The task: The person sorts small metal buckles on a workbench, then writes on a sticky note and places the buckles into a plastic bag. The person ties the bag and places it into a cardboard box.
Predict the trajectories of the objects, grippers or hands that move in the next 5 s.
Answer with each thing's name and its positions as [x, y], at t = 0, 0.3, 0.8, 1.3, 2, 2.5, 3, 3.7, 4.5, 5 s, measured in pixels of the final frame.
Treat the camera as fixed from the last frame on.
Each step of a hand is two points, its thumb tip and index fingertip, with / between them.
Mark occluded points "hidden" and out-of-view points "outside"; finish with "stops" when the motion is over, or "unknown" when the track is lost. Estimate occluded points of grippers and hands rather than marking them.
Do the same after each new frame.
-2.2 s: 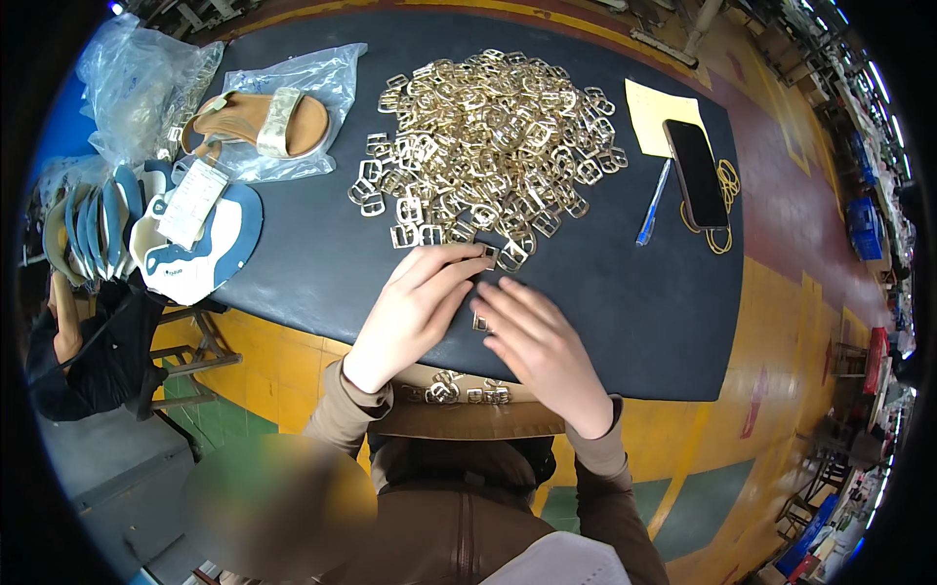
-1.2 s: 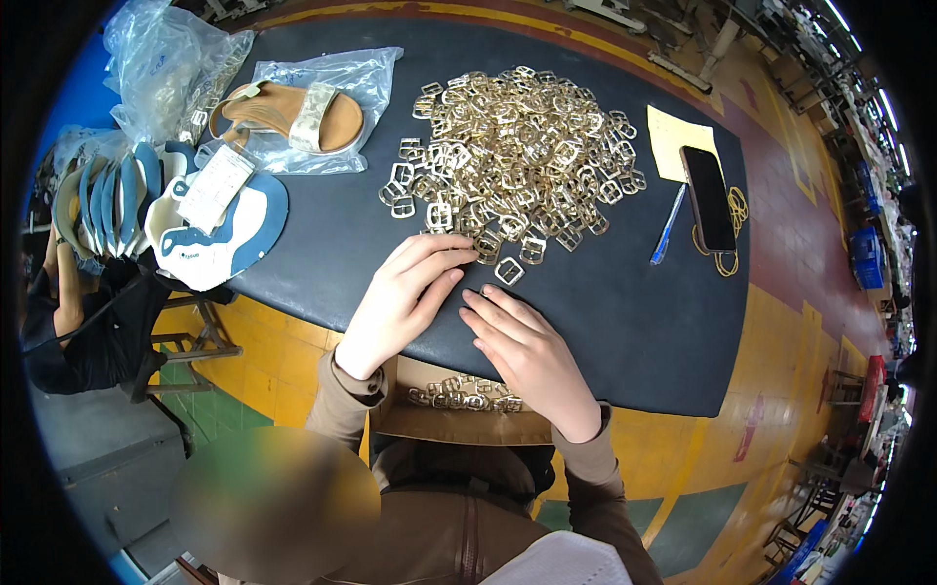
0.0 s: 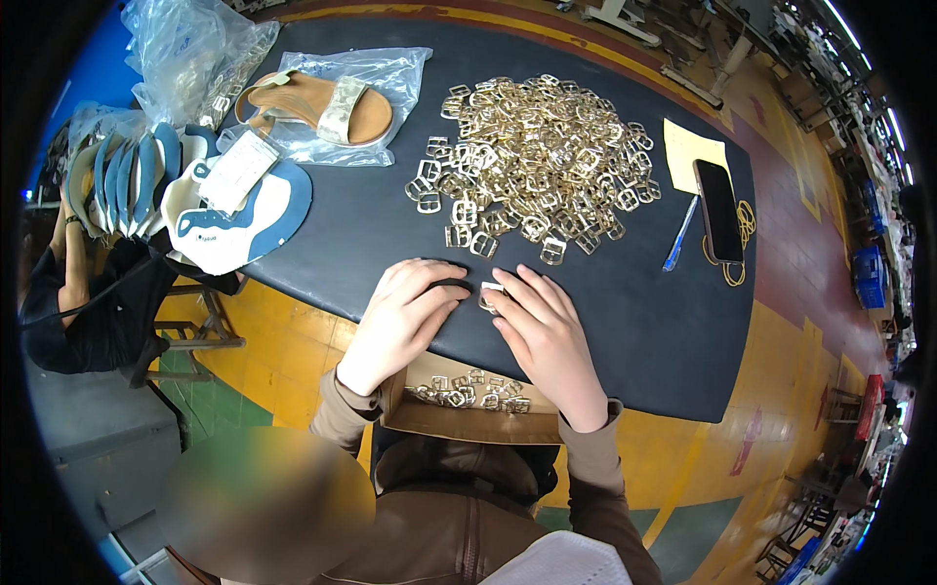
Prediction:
gold metal buckle: [551, 252] [551, 252] [551, 252] [491, 303] hidden hidden hidden hidden hidden hidden
gold metal buckle: [458, 235] [457, 236] [464, 263] [459, 260] [478, 305] hidden hidden hidden hidden hidden
left hand: [452, 308]/[461, 293] [448, 280]/[459, 259] [463, 291]/[480, 266] [453, 270]/[469, 224] [446, 319]/[484, 284] [474, 265]/[497, 227] [448, 289]/[480, 240] [469, 295]/[488, 266] [470, 268]/[495, 232] [419, 268]/[440, 226]
right hand: [497, 322]/[488, 293] [492, 351]/[485, 312] [501, 423]/[483, 395] [494, 344]/[485, 311] [499, 345]/[492, 307] [496, 398]/[475, 368] [484, 317]/[479, 281] [501, 415]/[473, 399] [489, 402]/[470, 381] [450, 352]/[441, 313]

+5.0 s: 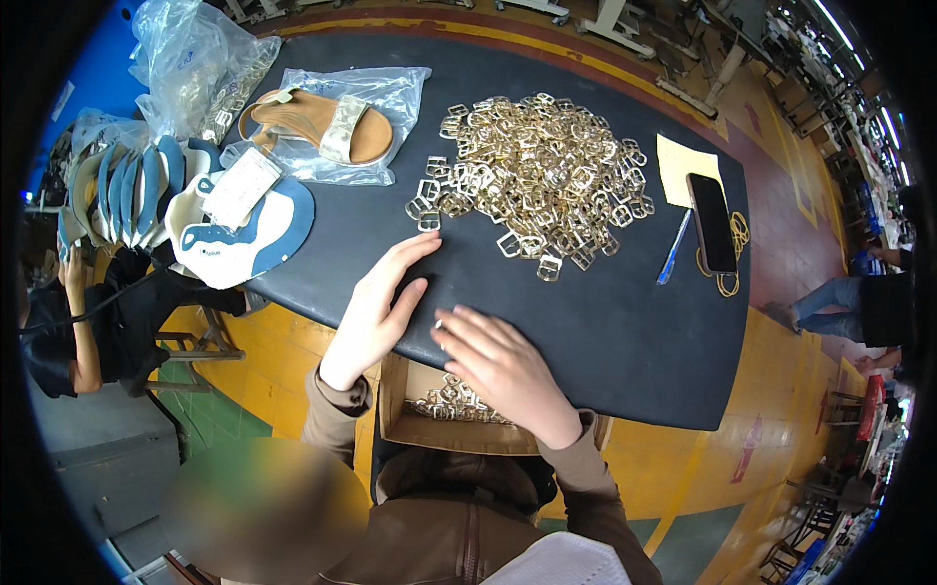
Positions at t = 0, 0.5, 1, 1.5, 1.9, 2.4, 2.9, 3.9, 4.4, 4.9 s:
gold metal buckle: [548, 268] [545, 282] [542, 316] hidden hidden hidden hidden hidden hidden hidden
gold metal buckle: hidden hidden [487, 310] [488, 322] [467, 350] hidden hidden hidden hidden hidden
gold metal buckle: hidden hidden hidden hidden hidden [479, 250] [479, 250] [473, 277] [476, 283] [464, 294]
gold metal buckle: hidden hidden hidden hidden hidden [501, 266] [498, 269] [493, 276] [494, 280] [481, 291]
gold metal buckle: hidden hidden hidden hidden hidden hidden hidden [549, 278] [564, 323] hidden
gold metal buckle: hidden hidden hidden hidden hidden hidden hidden hidden [546, 331] [488, 410]
left hand: [419, 286]/[439, 245] [519, 323]/[533, 273] [479, 329]/[494, 304] [470, 331]/[488, 303] [496, 298]/[513, 255] [488, 337]/[513, 300] [497, 318]/[519, 284] [492, 349]/[512, 312] [475, 313]/[487, 272] [448, 310]/[462, 300]
right hand: [450, 367]/[441, 329] [561, 345]/[560, 312] [543, 353]/[540, 320] [495, 433]/[480, 400] [473, 387]/[461, 353] [536, 338]/[533, 306] [496, 442]/[478, 416] [548, 344]/[546, 310] [563, 337]/[568, 300] [493, 420]/[478, 386]

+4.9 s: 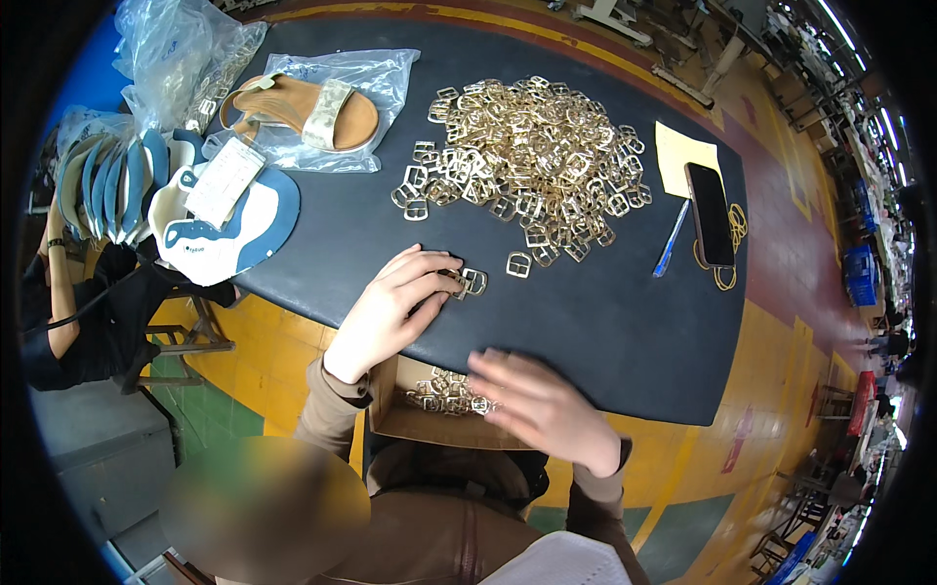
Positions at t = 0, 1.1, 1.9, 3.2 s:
gold metal buckle: [473, 281] [447, 294] hidden hidden
left hand: [439, 301]/[454, 290] [421, 273]/[430, 231] [430, 263]/[392, 179] [459, 304]/[469, 282]
right hand: [486, 415]/[470, 379] [462, 332]/[459, 287] [443, 330]/[442, 280] [517, 323]/[520, 282]

